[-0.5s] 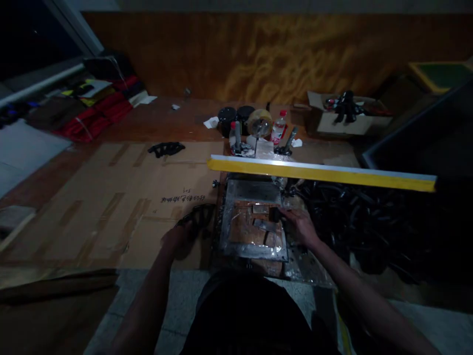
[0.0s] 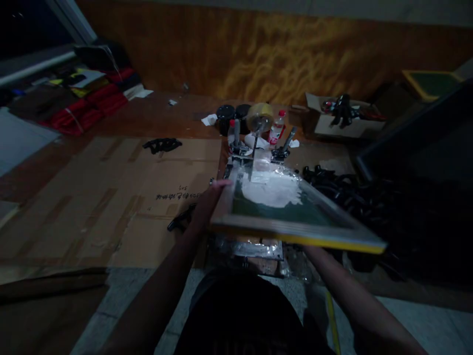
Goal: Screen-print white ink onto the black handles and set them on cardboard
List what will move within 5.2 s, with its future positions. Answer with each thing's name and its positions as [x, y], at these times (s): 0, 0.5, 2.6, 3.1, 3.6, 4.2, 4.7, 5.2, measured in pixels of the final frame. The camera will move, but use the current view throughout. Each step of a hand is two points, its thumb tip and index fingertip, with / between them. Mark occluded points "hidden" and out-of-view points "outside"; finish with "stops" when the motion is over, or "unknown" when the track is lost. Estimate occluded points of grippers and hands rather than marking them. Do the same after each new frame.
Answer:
hinged aluminium printing screen: [277, 205] hidden [269, 176] [269, 176] [274, 217] [261, 219] [262, 219] [285, 192]
small ink squeegee: [261, 168] [253, 200] hidden hidden [260, 169] [256, 227] [257, 207] [264, 162]
black plastic handle: hidden hidden hidden [266, 208] hidden hidden hidden [257, 215]
right hand: [275, 212]/[270, 211] [260, 208]/[256, 206] [310, 203]/[305, 202] [279, 204]/[275, 202] [280, 210]/[283, 204] [265, 228]/[258, 228] [261, 214]/[252, 206] [286, 197]/[286, 199]

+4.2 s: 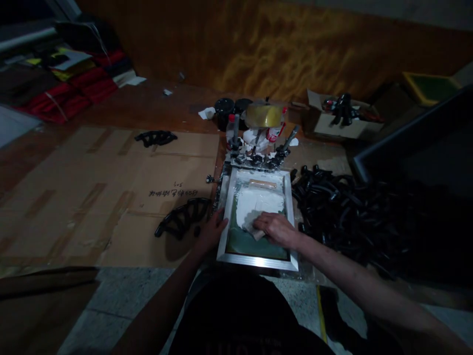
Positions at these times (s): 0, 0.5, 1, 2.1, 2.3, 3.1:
hinged aluminium printing screen: [258, 218] [258, 218] [284, 192] [293, 166] stops
small ink squeegee: [256, 229] [257, 209] [266, 162] hidden hidden hidden
bunch of black handles: [183, 217] [183, 217] [183, 217] [170, 220] [166, 217] [156, 210]
left hand: [226, 219]/[224, 209] [226, 219]/[224, 209] [220, 169]/[230, 175] [173, 245]/[176, 237] [164, 236]/[166, 230] [154, 220]/[152, 224]
right hand: [263, 228]/[255, 228] [259, 214]/[250, 205] [286, 197]/[285, 199] [191, 215]/[194, 213] [186, 215]/[190, 215] [181, 221]/[183, 215]

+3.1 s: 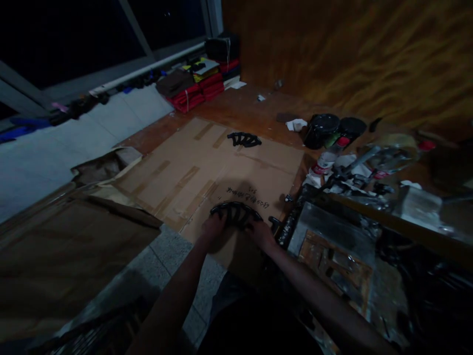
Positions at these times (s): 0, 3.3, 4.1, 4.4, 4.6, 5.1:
hinged aluminium printing screen: [406, 219] [406, 219] [398, 231] [330, 267] [316, 259] [317, 258]
small ink squeegee: outside outside outside outside outside [393, 324]
bunch of black handles: [238, 214] [257, 164] stops
bunch of black handles: hidden [265, 230] [279, 242] [290, 251] stops
black plastic handle: hidden [354, 278] [364, 290] hidden hidden hidden
left hand: [224, 215]/[219, 217] [260, 237]/[255, 239] [339, 202]/[334, 200] [325, 249]/[320, 241] [306, 255]/[300, 236] [301, 253]/[298, 238]
right hand: [248, 230]/[249, 223] [352, 280]/[335, 265] [336, 296]/[324, 283] unknown

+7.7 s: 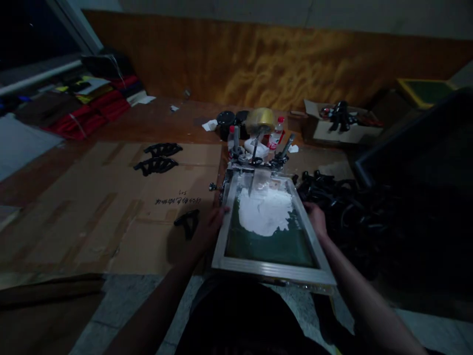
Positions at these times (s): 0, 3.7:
left hand: [222, 211]/[228, 209] [228, 221]/[225, 212]
right hand: [291, 206]/[293, 204] [277, 194]/[282, 177]

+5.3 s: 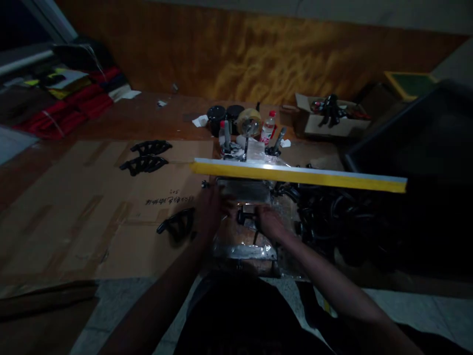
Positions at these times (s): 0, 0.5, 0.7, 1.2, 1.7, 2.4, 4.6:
hinged aluminium printing screen: [285, 175] [285, 175] [285, 175] [285, 175] [262, 217] [253, 220] [252, 171]
small ink squeegee: [249, 181] [249, 181] [249, 181] [249, 181] [249, 181] [248, 224] hidden
bunch of black handles: [177, 224] [177, 224] [177, 224] [177, 224] [177, 224] [177, 224] [147, 216]
black plastic handle: [247, 216] [184, 228] [160, 233] [159, 233] [157, 233] [157, 233] hidden
right hand: [253, 219]/[255, 215] [287, 201]/[285, 203] [292, 201]/[287, 195] [269, 221]/[259, 210] unknown

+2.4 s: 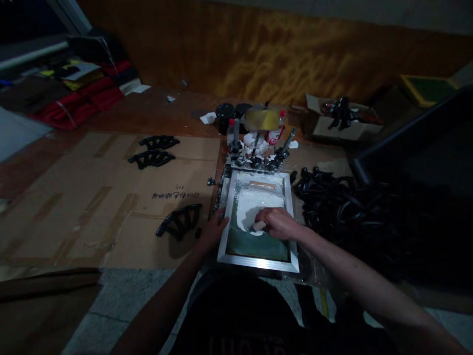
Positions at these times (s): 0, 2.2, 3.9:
hinged aluminium printing screen: [259, 220] [261, 171] [261, 171]
bunch of black handles: [180, 220] [153, 209] [149, 180]
left hand: [227, 217]/[225, 208] [159, 216]/[160, 219] unknown
right hand: [263, 225]/[256, 225] [179, 226]/[183, 219] [314, 223]/[310, 222]

